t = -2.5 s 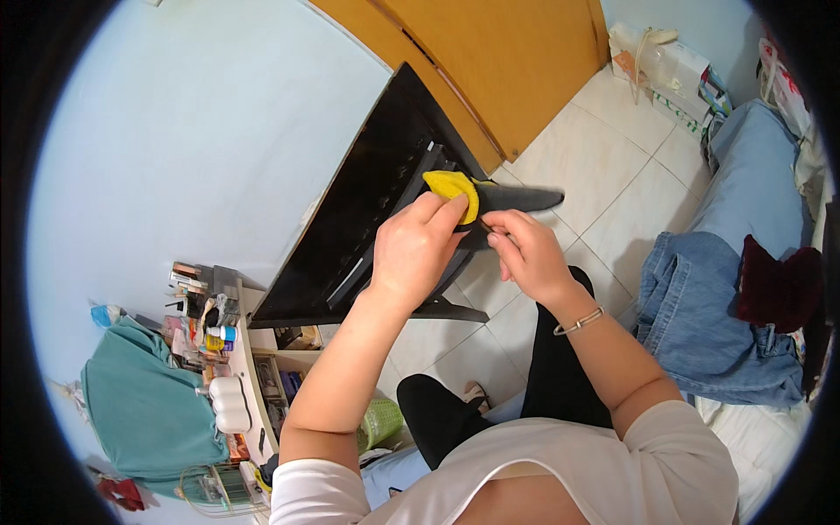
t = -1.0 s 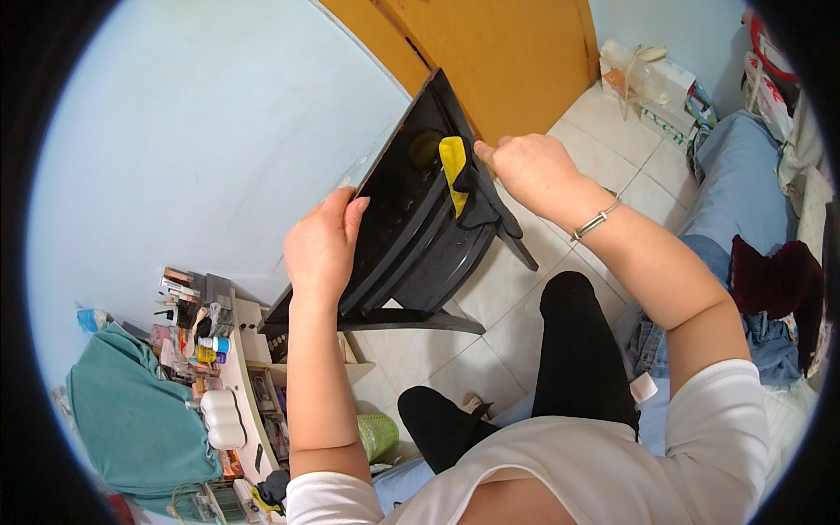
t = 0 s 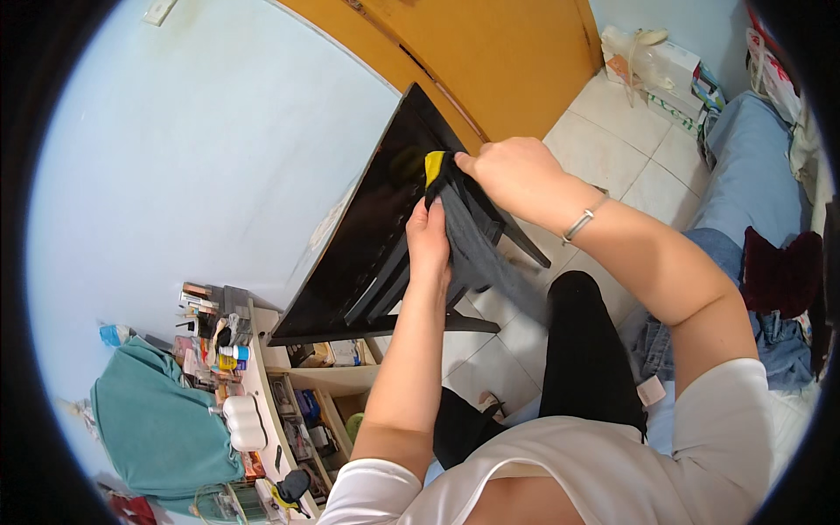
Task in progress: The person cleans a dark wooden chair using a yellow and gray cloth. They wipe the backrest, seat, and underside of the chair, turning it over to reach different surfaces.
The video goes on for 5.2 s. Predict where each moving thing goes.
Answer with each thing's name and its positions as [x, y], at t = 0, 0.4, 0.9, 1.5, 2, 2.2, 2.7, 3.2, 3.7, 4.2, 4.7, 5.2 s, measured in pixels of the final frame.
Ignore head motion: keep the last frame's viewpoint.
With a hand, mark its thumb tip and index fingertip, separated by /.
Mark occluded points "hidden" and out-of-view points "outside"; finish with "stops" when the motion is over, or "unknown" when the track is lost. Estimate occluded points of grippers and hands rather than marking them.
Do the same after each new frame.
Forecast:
yellow and gray cloth: [459, 223] [466, 235] [457, 227] [463, 227] [462, 237] [456, 237] [460, 231] [476, 255] [470, 269] [460, 273] [479, 283] [452, 302]
thin dark cleaning tool: hidden hidden hidden [526, 151] [535, 193] [527, 193] [517, 174] [510, 197] [495, 235] [501, 252] [499, 245] [515, 239]
left hand: [441, 196]/[450, 189] [447, 220]/[449, 214] [436, 211]/[443, 206] [443, 205]/[454, 204] [441, 220]/[450, 217] [434, 218]/[445, 216] [434, 206]/[446, 203] [460, 238]/[462, 231] [442, 234]/[449, 224] [428, 233]/[439, 232] [454, 248]/[467, 242] [424, 272]/[433, 263]
right hand: [485, 174]/[466, 160] [516, 199]/[477, 181] [505, 187]/[469, 172] [483, 171]/[484, 169] [500, 193]/[471, 181] [490, 194]/[462, 179] [461, 184]/[462, 179] [519, 200]/[501, 190] [508, 246]/[491, 231] [511, 262]/[495, 255] [484, 256]/[484, 255] [501, 254]/[500, 253]

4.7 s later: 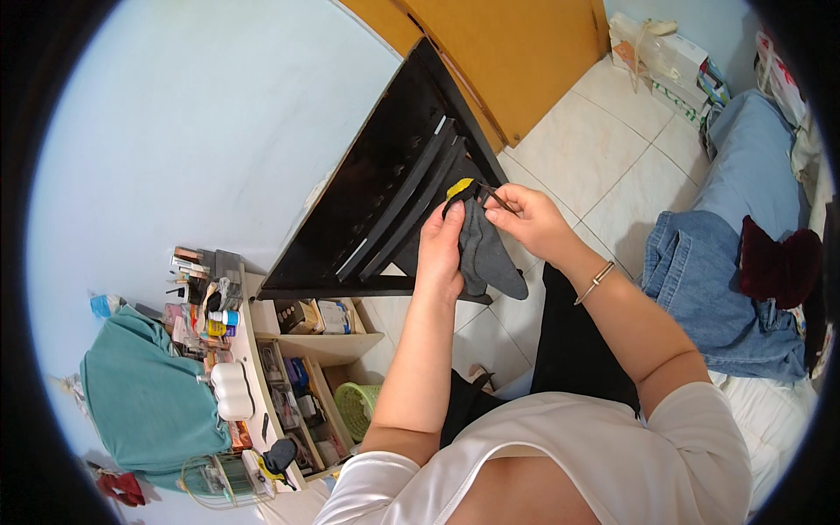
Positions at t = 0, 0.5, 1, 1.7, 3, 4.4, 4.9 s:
yellow and gray cloth: [479, 239] [450, 259] [455, 342] [395, 397] [345, 400] [435, 283] [482, 235]
thin dark cleaning tool: [501, 201] [518, 195] [459, 265] [447, 302] [432, 319] [477, 272] [483, 225]
left hand: [456, 201]/[469, 197] [423, 226]/[432, 218] [446, 316]/[448, 305] [364, 403]/[367, 401] [323, 393]/[326, 391] [426, 251]/[417, 256] [467, 226]/[463, 216]
right hand: [486, 210]/[485, 210] [503, 209]/[503, 208] [456, 283]/[456, 280] [448, 315]/[450, 312] [435, 325]/[431, 322] [481, 279]/[464, 262] [479, 232]/[472, 222]

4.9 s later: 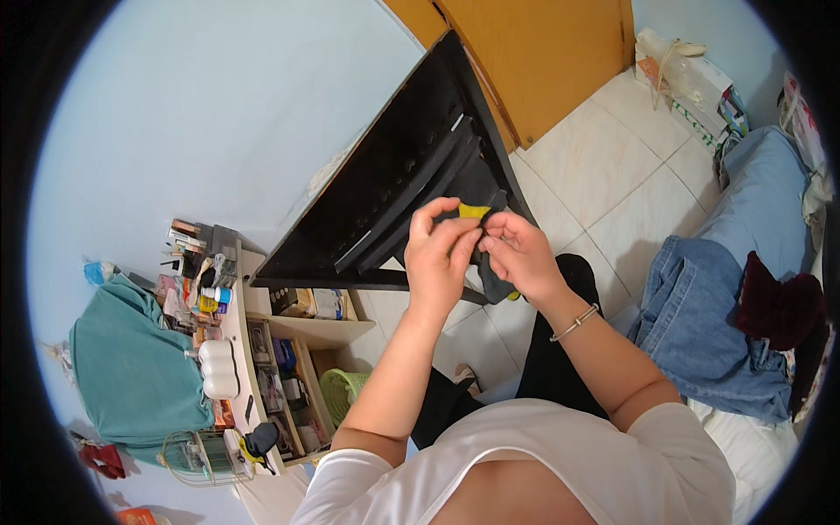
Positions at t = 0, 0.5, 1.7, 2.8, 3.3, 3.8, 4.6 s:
yellow and gray cloth: [488, 243] [472, 199] [478, 159] [471, 175] [475, 183] [491, 201] [473, 187]
thin dark cleaning tool: [491, 232] [485, 205] [481, 155] [478, 167] [474, 143] [486, 168] [467, 159]
left hand: [474, 233]/[472, 222] [459, 167]/[467, 172] [439, 127]/[460, 124] [434, 136]/[457, 132] [437, 137]/[456, 130] [456, 149]/[472, 144] [434, 142]/[455, 139]
right hand: [486, 239]/[479, 228] [486, 219]/[479, 199] [507, 170]/[496, 158] [500, 192]/[485, 164] [493, 172]/[484, 160] [519, 194]/[506, 183] [492, 182]/[476, 168]

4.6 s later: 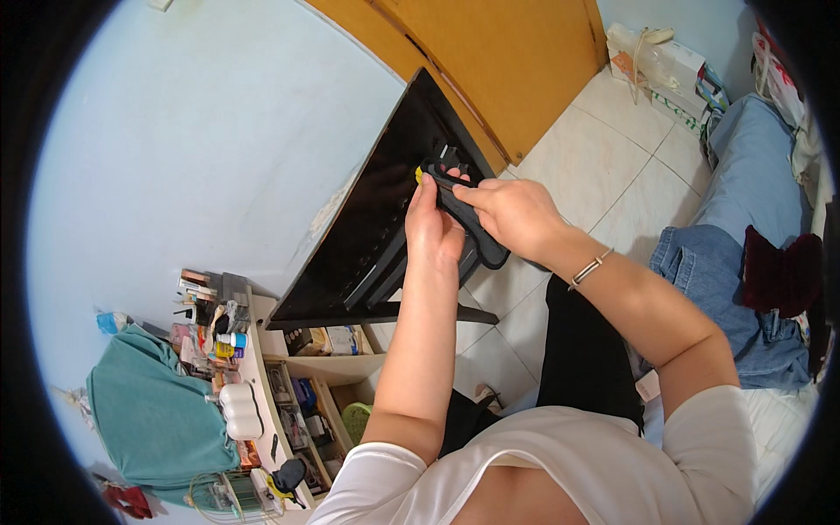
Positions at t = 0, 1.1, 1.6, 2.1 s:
yellow and gray cloth: [465, 213] [477, 236] [455, 213] [468, 217]
thin dark cleaning tool: [454, 188] [484, 215] [461, 200] hidden
left hand: [422, 175]/[442, 169] [444, 192]/[462, 191] [420, 178]/[440, 174] [428, 169]/[440, 173]
right hand: [480, 207]/[464, 195] [498, 227]/[478, 215] [475, 208]/[460, 192] [483, 208]/[480, 199]

